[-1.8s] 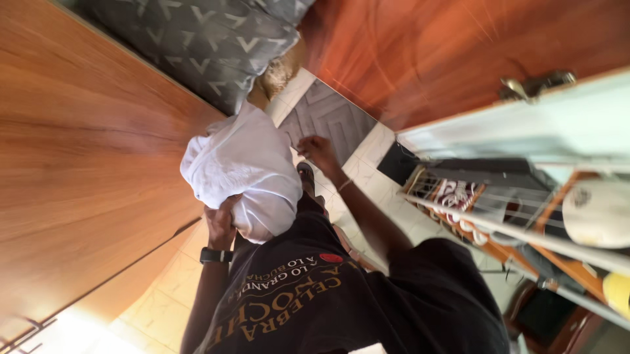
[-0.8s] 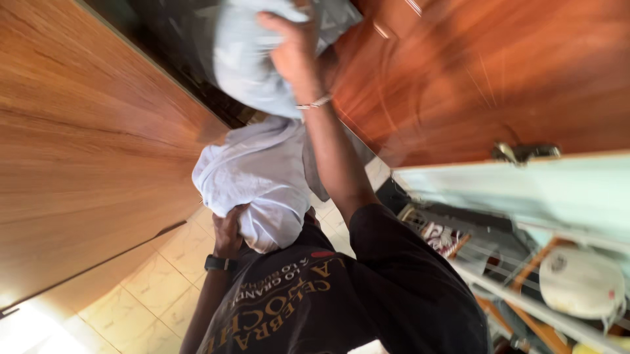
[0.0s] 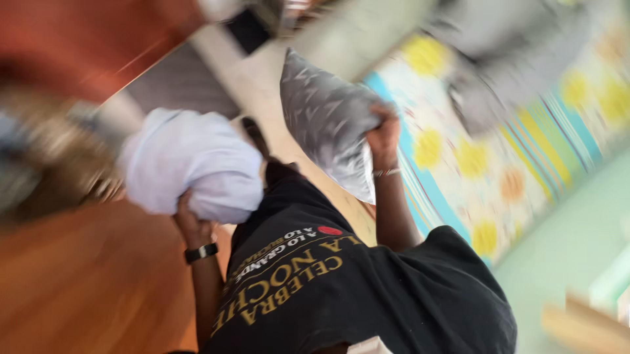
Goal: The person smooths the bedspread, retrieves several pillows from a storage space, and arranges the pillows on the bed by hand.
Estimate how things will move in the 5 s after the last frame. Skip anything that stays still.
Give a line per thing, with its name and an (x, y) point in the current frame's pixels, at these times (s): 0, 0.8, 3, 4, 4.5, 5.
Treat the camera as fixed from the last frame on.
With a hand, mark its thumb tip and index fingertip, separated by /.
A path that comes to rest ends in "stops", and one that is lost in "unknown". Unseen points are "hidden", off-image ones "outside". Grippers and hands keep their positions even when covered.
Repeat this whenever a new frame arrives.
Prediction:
bundled white cloth: (192, 165) (207, 153) outside (66, 164) (66, 164) hidden
gray chevron-patterned pillow: (330, 123) (515, 162) stops
gray chevron-patterned pillow: hidden hidden outside (413, 111) (447, 109) (428, 110)
left hand: (190, 192)/(180, 181) (199, 183)/(189, 172) outside (302, 120)/(311, 126) (406, 129)/(397, 143) (385, 81)/(389, 91)
right hand: (377, 111)/(378, 105) (312, 125)/(305, 125) outside (451, 140)/(455, 145) (481, 135)/(465, 130) (447, 155)/(433, 146)

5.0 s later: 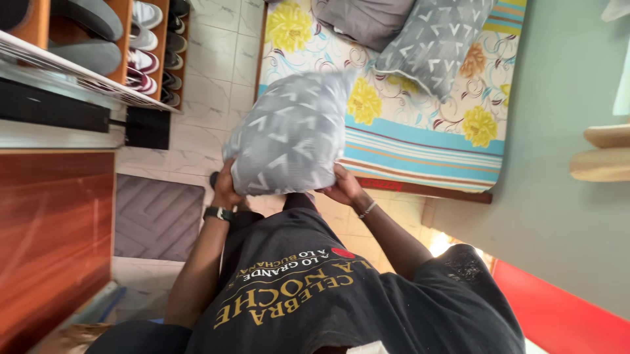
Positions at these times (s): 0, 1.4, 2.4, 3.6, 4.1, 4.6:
gray chevron-patterned pillow: (290, 133) (220, 52) outside outside outside outside
left hand: (236, 151)/(250, 145) (227, 123)/(229, 115) outside outside outside outside
right hand: (332, 161)/(316, 164) (262, 85)/(263, 91) outside outside outside outside

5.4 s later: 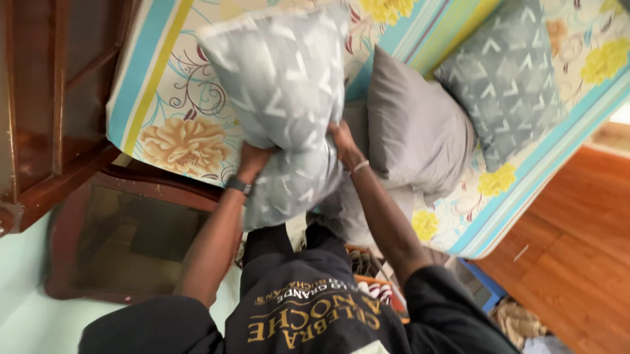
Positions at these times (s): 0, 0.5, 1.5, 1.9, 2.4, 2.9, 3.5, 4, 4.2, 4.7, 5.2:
gray chevron-patterned pillow: (285, 108) (280, 80) (278, 93) (294, 91) (306, 81) (305, 94) (323, 89) (267, 87) (274, 87) (285, 84) (294, 93)
left hand: (281, 147)/(270, 132) (267, 132)/(248, 116) (246, 145)/(241, 136) (284, 140)/(263, 106) (319, 144)/(272, 111) (326, 164)/(280, 136) (298, 156)/(296, 128) (255, 134)/(241, 111) (277, 129)/(241, 107) (294, 125)/(245, 111) (310, 158)/(260, 132)
right hand: (325, 123)/(327, 123) (317, 126)/(328, 112) (320, 142)/(318, 142) (323, 117)/(333, 112) (293, 82)/(304, 57) (290, 75)/(313, 47) (333, 99)/(353, 84) (306, 135)/(307, 123) (296, 136)/(309, 118) (256, 73)/(269, 41) (282, 128)/(292, 103)

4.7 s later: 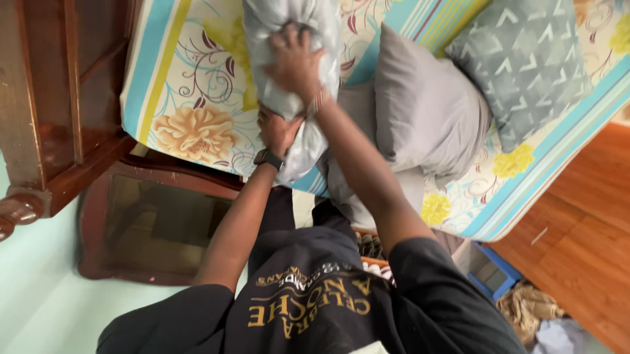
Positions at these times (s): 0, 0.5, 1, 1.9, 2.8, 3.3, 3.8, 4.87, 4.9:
gray chevron-patterned pillow: (293, 74) (302, 83) (271, 84) (270, 83) (273, 76) (277, 85) (261, 80) (269, 81) (270, 81)
left hand: (304, 115)/(256, 102) (320, 148)/(270, 123) (252, 133)/(236, 109) (199, 105)/(198, 103) (253, 87)/(249, 84) (222, 87)/(222, 93) (263, 148)/(260, 144) (231, 73)/(225, 72) (230, 73)/(224, 72)
right hand: (264, 64)/(275, 31) (291, 118)/(301, 93) (323, 111)/(322, 112) (336, 105)/(338, 105) (306, 90)/(301, 89) (334, 79)/(333, 84) (320, 130)/(314, 126) (318, 75)/(313, 78) (321, 74)/(313, 76)

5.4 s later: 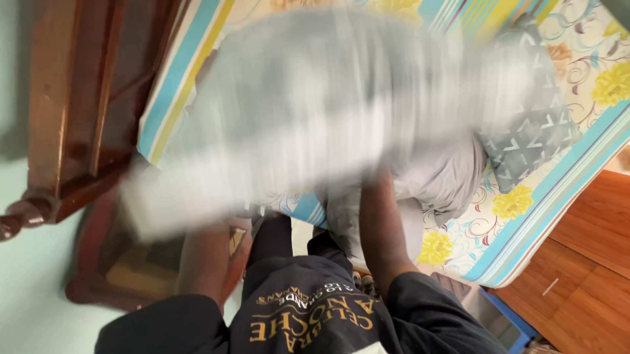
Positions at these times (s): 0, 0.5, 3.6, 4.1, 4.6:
gray chevron-patterned pillow: (315, 113) (293, 119) (268, 96) stops
left hand: (205, 92)/(220, 72) (250, 133)/(239, 118) (209, 3)/outside (209, 8)/(200, 8) (182, 93)/(153, 88)
right hand: (386, 90)/(370, 73) (327, 166)/(326, 153) outside unknown

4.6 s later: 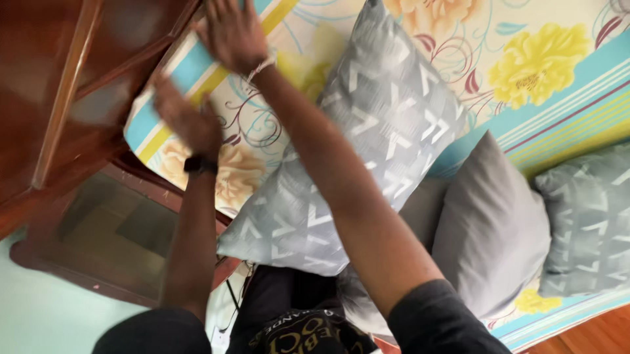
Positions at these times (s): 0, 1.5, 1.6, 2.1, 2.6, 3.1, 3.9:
gray chevron-patterned pillow: (349, 157) (350, 205) (346, 205) (368, 286) (332, 201) (331, 179) (334, 180)
left hand: (204, 88)/(160, 67) (281, 186)/(271, 183) (270, 178)/(265, 174) (272, 209)/(290, 199) (274, 194)/(267, 169) (275, 176)/(276, 172) (246, 164)/(241, 158)
right hand: (196, 32)/outside (358, 232)/(360, 222) (362, 241)/(358, 232) (256, 352)/(261, 343) (377, 201)/(385, 193) (326, 208)/(329, 191) (371, 215)/(369, 208)

